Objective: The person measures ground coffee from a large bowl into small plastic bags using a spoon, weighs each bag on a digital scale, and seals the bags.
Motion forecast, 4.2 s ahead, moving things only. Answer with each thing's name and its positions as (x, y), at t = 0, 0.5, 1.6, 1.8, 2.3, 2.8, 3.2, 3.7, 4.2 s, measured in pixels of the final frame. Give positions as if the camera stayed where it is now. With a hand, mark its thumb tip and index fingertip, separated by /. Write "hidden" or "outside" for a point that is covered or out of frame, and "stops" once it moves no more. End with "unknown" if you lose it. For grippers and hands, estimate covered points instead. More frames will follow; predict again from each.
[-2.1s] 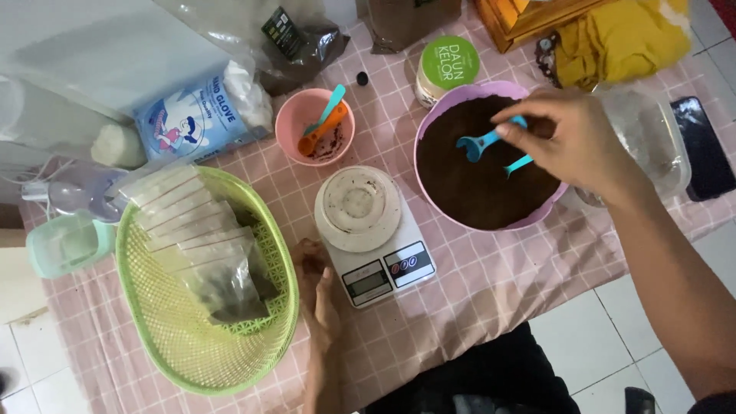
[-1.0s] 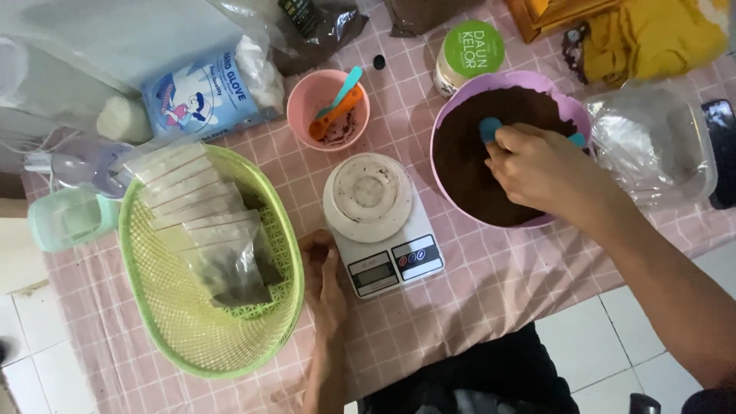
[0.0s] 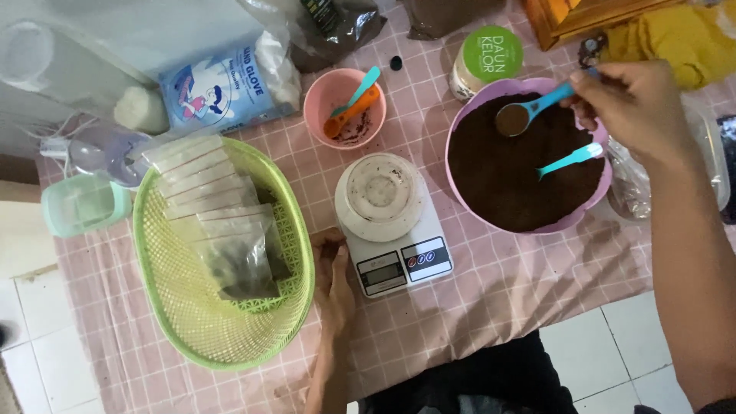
blue measuring scoop: (543, 102) (436, 153) (391, 179) (380, 196) (418, 172) (579, 113) (508, 141) (498, 157) (496, 157)
right hand: (571, 82)/(565, 93) (467, 142)/(458, 139) (400, 184)/(399, 179) (392, 196)/(389, 190) (444, 173)/(443, 159) (586, 119)/(597, 106) (515, 152)/(516, 144) (498, 177)/(503, 171) (486, 190)/(507, 186)

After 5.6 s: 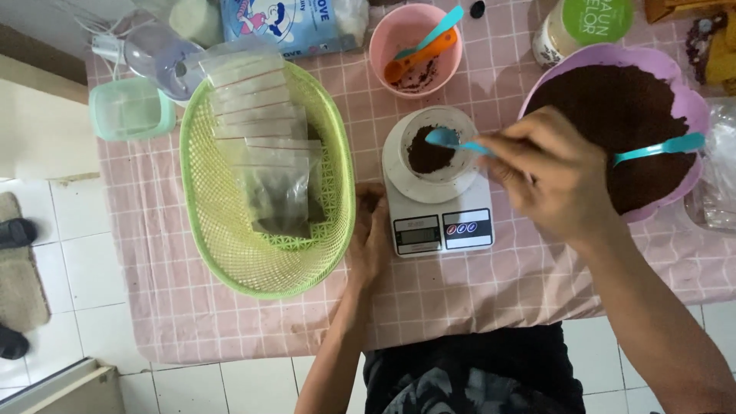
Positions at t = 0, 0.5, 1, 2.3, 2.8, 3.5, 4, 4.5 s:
blue measuring scoop: (460, 144) (461, 147) (461, 142) (445, 147) (453, 141) (511, 116) (677, 82) (677, 85)
right hand: (479, 158)/(479, 135) (478, 164)/(481, 143) (482, 147)/(484, 129) (469, 148)/(469, 136) (477, 141)/(480, 133) (561, 111)/(546, 124) outside/(716, 97) unknown

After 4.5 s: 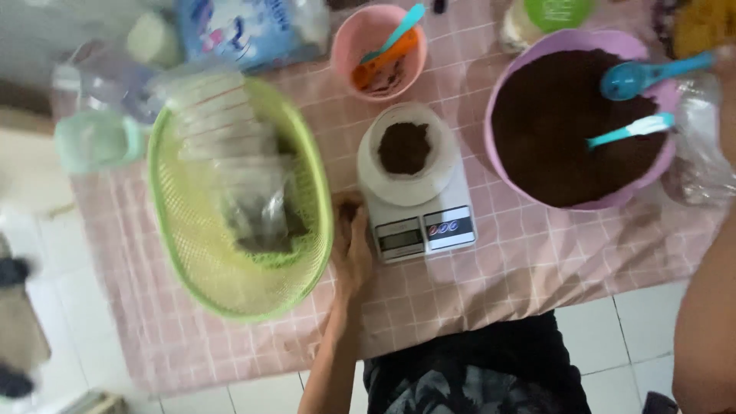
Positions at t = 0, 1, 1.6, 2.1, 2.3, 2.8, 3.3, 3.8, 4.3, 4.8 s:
teal plastic spoon: (630, 130) (626, 129) (643, 115) (549, 107) (436, 142) (510, 126) (585, 128) (493, 138) (403, 136) (412, 134)

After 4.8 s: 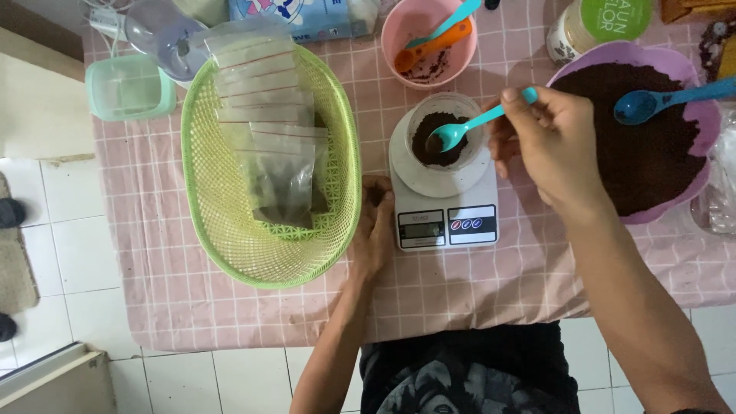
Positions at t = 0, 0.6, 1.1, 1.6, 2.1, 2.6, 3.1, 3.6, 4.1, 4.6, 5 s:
teal plastic spoon: (480, 120) (573, 115) (680, 135) (688, 148) stops
small clear zip bag: hidden hidden hidden hidden hidden hidden outside outside (653, 114) (659, 121) (631, 121)
left hand: (385, 191)/(389, 184) (391, 194)/(391, 186) (390, 195)/(390, 187) (394, 199)/(396, 193) (460, 242)/(461, 237) (557, 275)/(574, 279) (646, 286)/(663, 287) (730, 264)/outside (689, 146)/(666, 121) (626, 150)/(616, 141) (593, 166)/(582, 158)
right hand: (502, 92)/(490, 115) (612, 84)/(583, 106) (733, 118)/(686, 128) (720, 143)/(690, 143) (734, 169)/outside (720, 202)/outside outside/(733, 162) outside (642, 148)/(645, 145) (578, 160)/(607, 180) (536, 181)/(583, 195)

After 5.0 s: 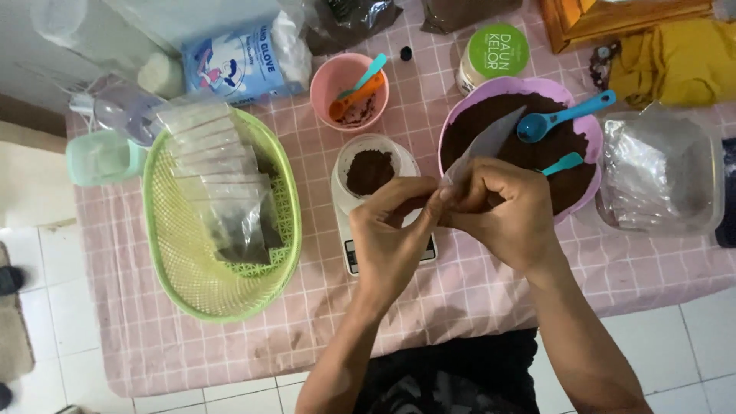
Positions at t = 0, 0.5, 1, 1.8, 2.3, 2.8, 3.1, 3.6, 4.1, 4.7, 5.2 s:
small clear zip bag: (478, 149) (416, 159) (416, 172) (361, 201) (355, 226) (345, 215) (340, 226) (336, 224) (333, 216) (342, 212) (336, 217)
left hand: (451, 188)/(444, 183) (411, 186)/(418, 188) (380, 205)/(382, 230) (394, 244)/(326, 178) (387, 229)/(329, 170) (379, 245)/(321, 166) (378, 252)/(334, 172) (364, 256)/(326, 183) (362, 233)/(333, 183) (370, 241)/(346, 182) (370, 214)/(336, 187)
right hand: (425, 205)/(462, 213) (426, 192)/(454, 204) (443, 155)/(468, 160) (371, 179)/(365, 174) (373, 215)/(368, 202) (341, 193)/(370, 186) (353, 249)/(349, 232) (362, 278)/(362, 258) (351, 252)/(364, 243) (361, 246)/(363, 243) (464, 226)/(462, 201)

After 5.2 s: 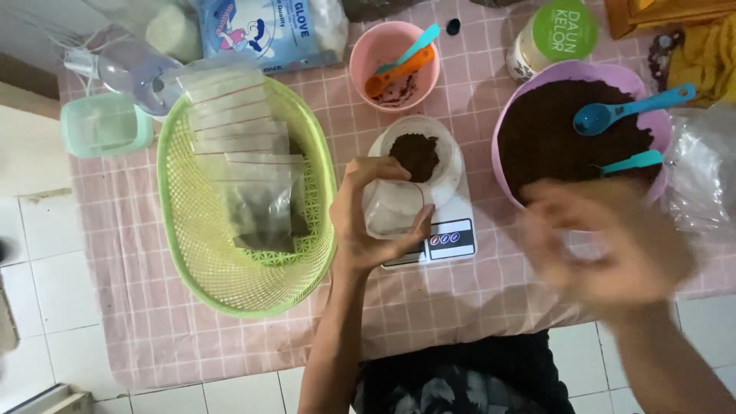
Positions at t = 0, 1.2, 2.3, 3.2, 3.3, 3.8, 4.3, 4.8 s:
teal plastic spoon: (631, 162) (622, 155) (446, 107) (457, 102) (452, 105) (453, 111) (467, 113) (436, 122)
small clear zip bag: (393, 207) (380, 200) (377, 183) (389, 178) stops
left hand: (430, 206)/(397, 174) (402, 199)/(371, 148) (397, 180)/(362, 155) (409, 189)/(375, 151) (409, 190)/(373, 151) (414, 186)/(376, 148) (404, 185)/(374, 153) (411, 185)/(371, 147)
right hand: (540, 224)/(545, 197) (628, 147)/(624, 146) (447, 85)/(459, 103) (466, 74)/(467, 101) (460, 76)/(464, 105) (463, 80)/(461, 107) (488, 94)/(493, 123) (449, 96)/(445, 116)

